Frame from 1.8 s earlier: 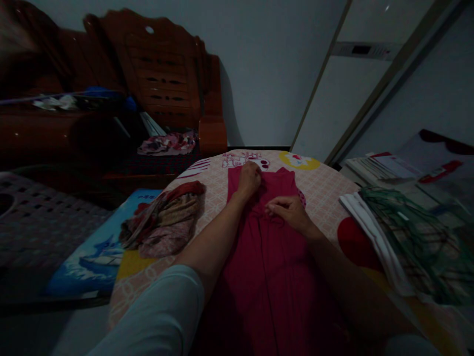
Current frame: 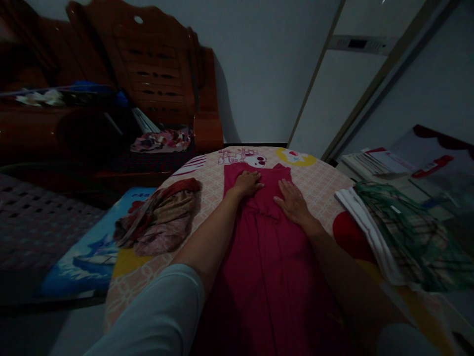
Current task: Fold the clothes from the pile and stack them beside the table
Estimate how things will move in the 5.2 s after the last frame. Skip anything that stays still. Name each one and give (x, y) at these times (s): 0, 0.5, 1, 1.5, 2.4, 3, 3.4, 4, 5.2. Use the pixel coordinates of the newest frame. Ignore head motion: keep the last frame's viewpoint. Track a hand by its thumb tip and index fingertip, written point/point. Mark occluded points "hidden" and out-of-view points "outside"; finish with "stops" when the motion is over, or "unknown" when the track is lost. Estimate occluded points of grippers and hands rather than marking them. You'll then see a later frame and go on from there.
magenta T-shirt: (264, 245) (265, 255) (275, 305) (275, 305) (276, 307) (275, 287) (274, 282) (274, 286) (265, 235)
left hand: (263, 185)/(261, 178) (264, 184)/(264, 173) (264, 220)/(271, 211) outside outside outside outside outside (246, 228)/(247, 230)
right hand: (273, 199)/(276, 185) (272, 200)/(273, 187) (303, 265)/(292, 247) outside outside outside (331, 355)/(311, 343) outside/(309, 348) (297, 224)/(288, 223)

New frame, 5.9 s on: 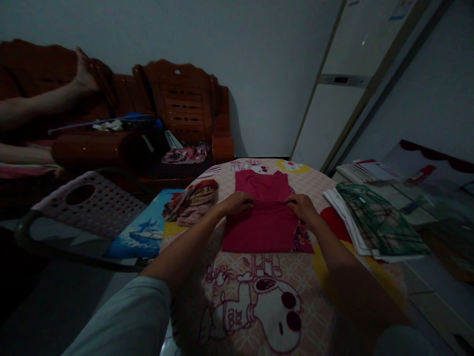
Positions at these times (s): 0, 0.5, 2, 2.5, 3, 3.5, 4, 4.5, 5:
magenta T-shirt: (265, 218) (268, 206) (275, 252) (272, 253) (273, 253) (273, 244) (272, 231) stops
left hand: (251, 207)/(252, 208) (252, 181)/(255, 179) (248, 287)/(260, 295) (251, 229)/(253, 222) (255, 231)/(253, 227) (253, 203)/(256, 201) (254, 188)/(256, 187) (259, 221)/(259, 206) (258, 220)/(260, 206)
right hand: (289, 205)/(282, 203) (289, 183)/(285, 179) (307, 274)/(304, 281) (300, 231)/(294, 224) (293, 230)/(293, 231) (295, 202)/(290, 200) (287, 191)/(286, 189) (277, 220)/(278, 208) (273, 240)/(271, 225)

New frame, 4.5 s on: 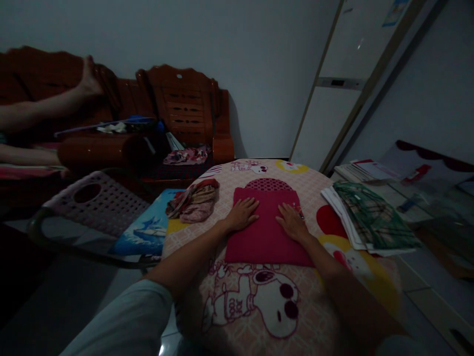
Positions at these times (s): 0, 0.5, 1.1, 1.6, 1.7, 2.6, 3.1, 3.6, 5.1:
magenta T-shirt: (268, 227) (268, 226) (271, 224) (268, 225) (268, 225) (268, 226) (269, 226) (270, 228) (275, 238)
left hand: (258, 217)/(259, 203) (258, 216)/(259, 204) (270, 240)/(274, 224) (237, 223)/(230, 223) (236, 225)/(232, 226) (244, 209)/(238, 200) (241, 192)/(234, 191) (244, 192)/(242, 191) (240, 235)/(252, 234)
right hand: (276, 217)/(277, 206) (272, 235)/(271, 222) (272, 235)/(270, 222) (269, 238)/(270, 222) (269, 238)/(270, 222) (269, 239)/(270, 222) (296, 205)/(297, 199) (289, 199)/(290, 196) (312, 241)/(301, 236)

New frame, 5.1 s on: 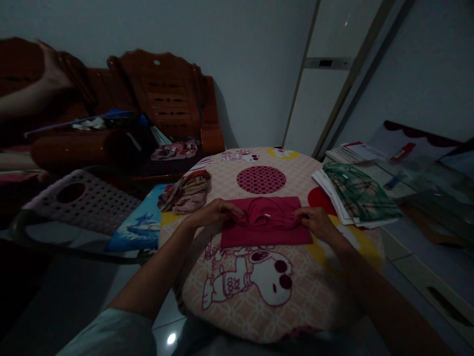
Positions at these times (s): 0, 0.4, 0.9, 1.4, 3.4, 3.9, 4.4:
magenta T-shirt: (267, 221) (265, 223) (263, 224) (264, 224) (364, 183) (360, 196) (360, 196)
pale pink floral garment: (187, 192) (187, 192) (187, 192) (187, 192) (187, 192) (187, 192) (176, 192)
left hand: (233, 221)/(245, 219) (235, 223)/(243, 223) (268, 217)/(274, 205) (265, 209)/(269, 197) (352, 139)/(352, 124) (256, 187)/(259, 178) (207, 180)/(205, 180)
right hand: (303, 221)/(293, 217) (298, 223)/(294, 224) (273, 212)/(268, 202) (284, 204)/(280, 194) (410, 198)/(424, 195) (304, 198)/(302, 192) (277, 204)/(274, 206)

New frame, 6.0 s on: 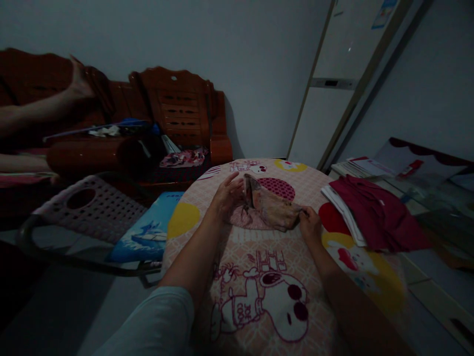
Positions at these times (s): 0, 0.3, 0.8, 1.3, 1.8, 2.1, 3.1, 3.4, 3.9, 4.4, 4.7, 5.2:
pale pink floral garment: (265, 208) (259, 210) (276, 208) (277, 209) (293, 242) (294, 254) (293, 252) (291, 249) (291, 244) (291, 249) (293, 250) (295, 248)
left hand: (242, 184)/(241, 175) (248, 191)/(247, 182) (247, 203)/(250, 194) (245, 205)/(250, 204) (302, 250)/(309, 253) (277, 215)/(280, 196) unknown
right hand: (301, 212)/(297, 208) (282, 218)/(282, 208) (316, 210)/(312, 214) (316, 208)/(313, 207) (314, 208)/(308, 213) (306, 207)/(310, 205) (299, 211)/(294, 211) (295, 215)/(291, 211) (309, 210)/(308, 211) (294, 219)/(294, 213) (306, 212)/(305, 215) (326, 205)/(326, 208)

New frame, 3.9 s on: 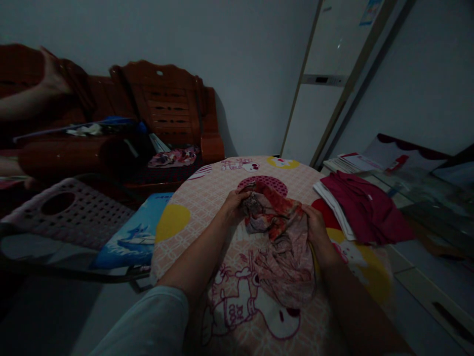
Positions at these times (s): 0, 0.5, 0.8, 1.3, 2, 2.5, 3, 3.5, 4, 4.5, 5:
pale pink floral garment: (282, 242) (282, 247) (285, 248) (287, 246) (285, 243) (286, 215) (276, 208) (265, 159) (260, 194) (263, 202) (268, 236)
left hand: (254, 195)/(255, 188) (254, 188)/(256, 190) (271, 213)/(266, 204) (263, 213)/(262, 209) (269, 225)/(270, 215) (250, 195)/(251, 189) unknown
right hand: (301, 207)/(299, 208) (286, 217)/(286, 211) (297, 209)/(297, 212) (317, 202)/(317, 205) (317, 206)/(317, 207) (320, 197)/(318, 193) (328, 202)/(320, 191) (320, 128)/(316, 124) (297, 209)/(289, 207) unknown

